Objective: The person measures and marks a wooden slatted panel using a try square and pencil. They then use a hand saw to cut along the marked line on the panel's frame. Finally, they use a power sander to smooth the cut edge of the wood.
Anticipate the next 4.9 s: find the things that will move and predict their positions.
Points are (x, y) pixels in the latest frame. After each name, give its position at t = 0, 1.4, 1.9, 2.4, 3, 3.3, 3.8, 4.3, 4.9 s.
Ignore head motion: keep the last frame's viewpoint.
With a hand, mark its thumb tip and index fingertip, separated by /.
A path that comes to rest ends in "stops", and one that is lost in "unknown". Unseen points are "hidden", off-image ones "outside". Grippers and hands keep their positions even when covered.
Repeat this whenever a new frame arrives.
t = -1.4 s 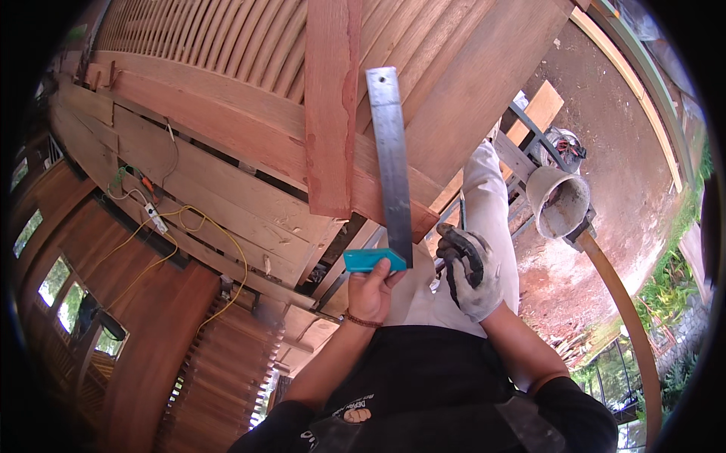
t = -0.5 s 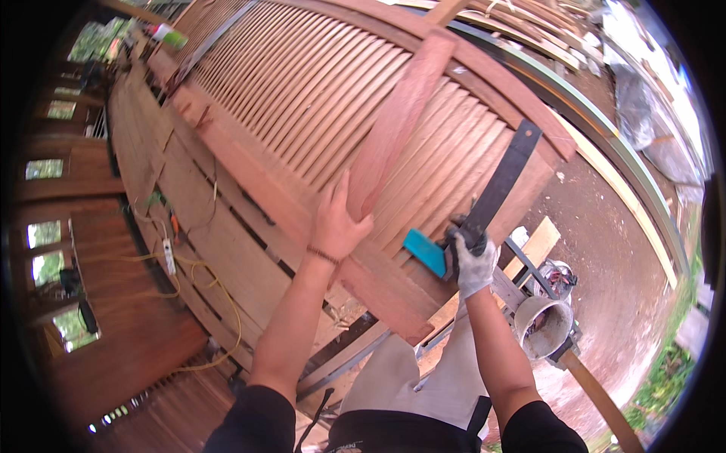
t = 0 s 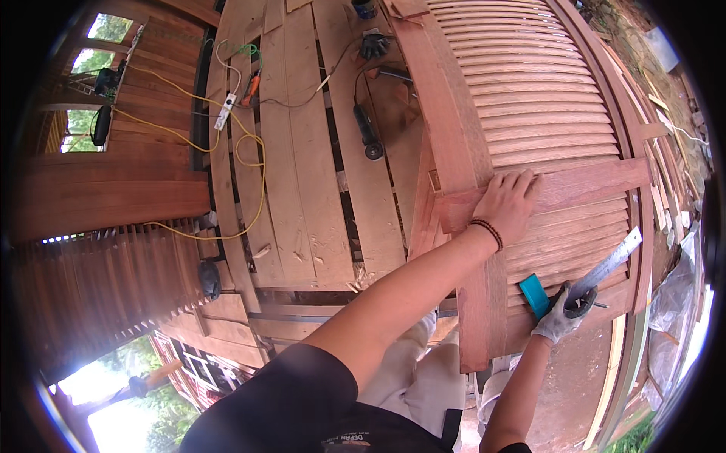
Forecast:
steel try square with teal handle: (592, 279) (574, 273) stops
pencil: (599, 305) (567, 22) hidden hidden hidden hidden hidden hidden hidden
black corded angle grinder (power sander): (366, 128) (366, 128) (366, 128) (375, 141) (334, 224) (345, 279) (363, 387) (393, 443) (453, 411)
left hand: (528, 212)/(538, 175) (335, 150)/(339, 147) (357, 137)/(366, 128) (352, 139)/(364, 132) (279, 208)/(309, 202) (285, 252)/(311, 232) (299, 330)/(345, 317) (347, 265)/(367, 270) (360, 343)/(367, 337)
right hand: (568, 285)/(589, 288) (478, 63)/(533, 65) (448, 92)/(495, 91) (390, 189)/(447, 191) (325, 218)/(334, 211) (343, 277)/(347, 256) (377, 360)/(380, 351) (410, 443)/(413, 434) (455, 391)/(463, 389)

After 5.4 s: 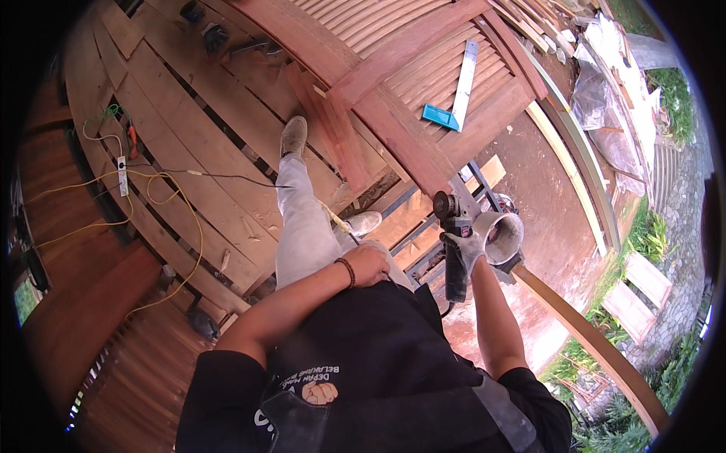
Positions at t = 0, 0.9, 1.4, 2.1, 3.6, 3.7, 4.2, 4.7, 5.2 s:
black corded angle grinder (power sander): (456, 243) (456, 242) (458, 234) (460, 214) (467, 221) (462, 209) (463, 140) (509, 89) (513, 93)
left hand: (383, 280)/(383, 274) (384, 278)/(381, 273) (383, 276)/(382, 271) (380, 269)/(378, 264) (256, 178)/(261, 173) (243, 177)/(251, 172) (249, 74)/(263, 71) outside outside
right hand: (444, 234)/(450, 230) (442, 233)/(449, 229) (446, 225)/(452, 224) (449, 200)/(452, 202) (480, 204)/(475, 208) (474, 193)/(470, 198) (470, 139)/(461, 150) (512, 105)/(503, 114) (519, 103)/(513, 112)

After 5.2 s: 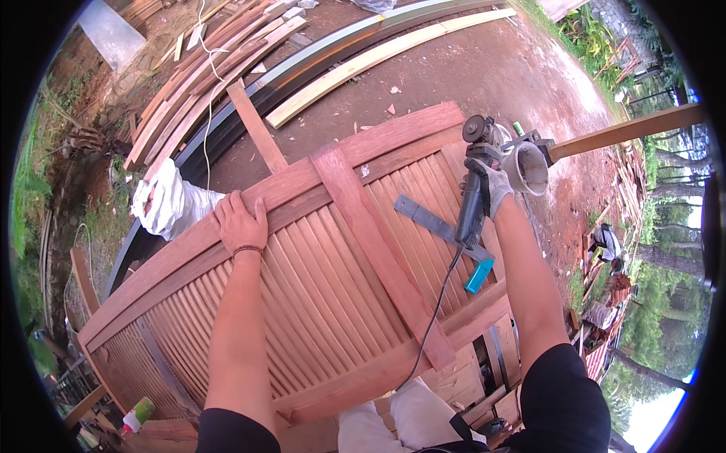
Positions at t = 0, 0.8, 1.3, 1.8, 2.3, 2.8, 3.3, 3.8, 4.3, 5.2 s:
black corded angle grinder (power sander): (475, 185) (459, 174) (457, 174) (461, 166) (469, 159) (468, 150) (465, 175) (391, 366) (328, 406) outside
hand saw with red-brown handle: (168, 374) (168, 374) (168, 374) (168, 374) (168, 374) (168, 374) (168, 374) (168, 374) (168, 374) (188, 374)
left hand: (258, 201)/(236, 193) (259, 207)/(236, 197) (259, 207)/(236, 197) (262, 208)/(239, 196) (262, 209)/(239, 197) (263, 208)/(239, 197) (268, 202)/(242, 191) (405, 376)/(395, 360) (379, 400)/(359, 382) outside
right hand: (468, 160)/(471, 166) (452, 156)/(459, 164) (453, 157)/(461, 165) (457, 150)/(463, 159) (463, 140)/(471, 149) (461, 125)/(468, 134) (466, 148)/(469, 157) (431, 325)/(398, 321) (354, 378)/(347, 365) (235, 438)/(216, 425)

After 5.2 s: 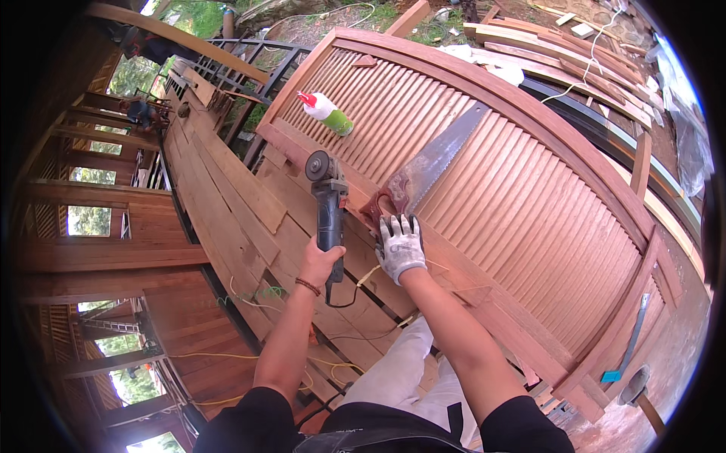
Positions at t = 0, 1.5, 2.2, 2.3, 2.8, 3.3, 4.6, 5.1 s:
black corded angle grinder (power sander): (329, 210) (416, 147) (489, 150) (489, 150) hidden hidden hidden hidden
hand saw with red-brown handle: (422, 170) (585, 365) (634, 342) (640, 332) (640, 322) (655, 310) (655, 307) (670, 302)
left hand: (343, 249)/(337, 243) (393, 183)/(376, 159) (616, 205)/(616, 191) (627, 195)/(625, 180) (628, 201)/(619, 192) stops
right hand: (380, 248)/(385, 220) (521, 407)/(544, 413) (608, 364)/(612, 365) (620, 350)/(624, 351) (629, 335)/(632, 336) (650, 317)/(652, 319) (652, 318)/(650, 318) (667, 312)/(663, 314)

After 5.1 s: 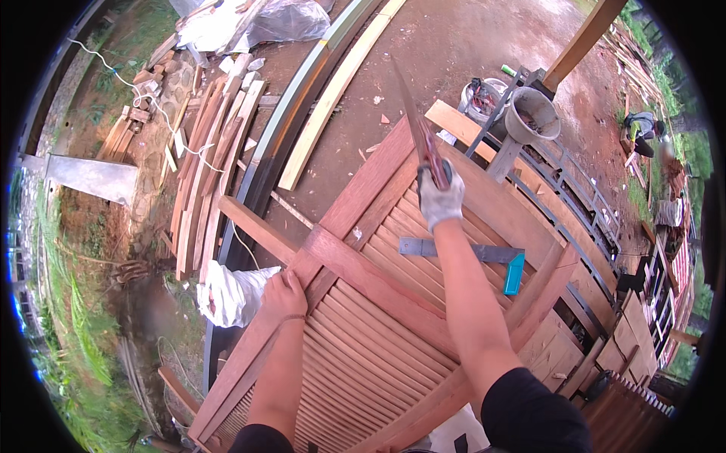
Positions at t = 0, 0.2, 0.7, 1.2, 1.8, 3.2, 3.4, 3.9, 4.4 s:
hand saw with red-brown handle: (420, 130) (419, 182) (429, 207) (424, 193) (427, 97) (418, 151) (425, 190) (418, 135) (423, 128)
right hand: (428, 173)/(433, 175) (432, 236)/(435, 228) (435, 252)/(438, 240) (435, 238)/(434, 227) (432, 129)/(437, 134) (426, 200)/(429, 199) (433, 234)/(434, 228) (432, 192)/(433, 188) (429, 175)/(431, 177)

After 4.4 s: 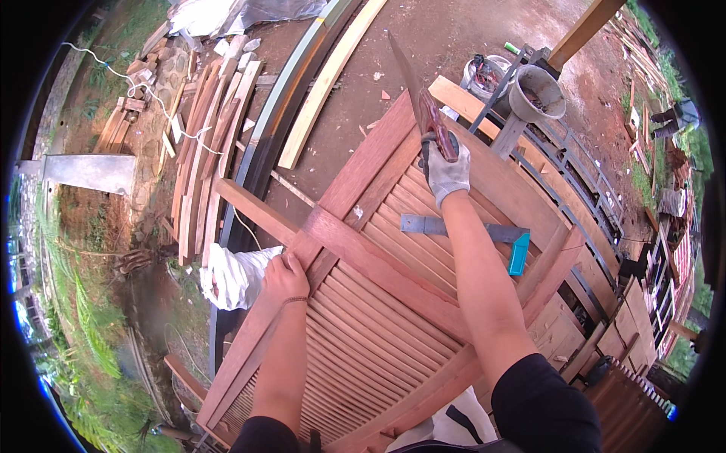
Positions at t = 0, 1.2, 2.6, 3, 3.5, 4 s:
hand saw with red-brown handle: (421, 102) (421, 107) (419, 172) (421, 175) (502, 168) (498, 123)
left hand: (293, 257)/(286, 264) (291, 256)/(284, 263) (284, 261)/(278, 268) (285, 261)/(278, 267) (288, 259)/(282, 267) (348, 123)/(331, 120)
right hand: (428, 151)/(431, 153) (427, 160)/(429, 157) (427, 225)/(430, 214) (426, 217)/(428, 210) (493, 255)/(501, 243) (493, 182)/(497, 163)

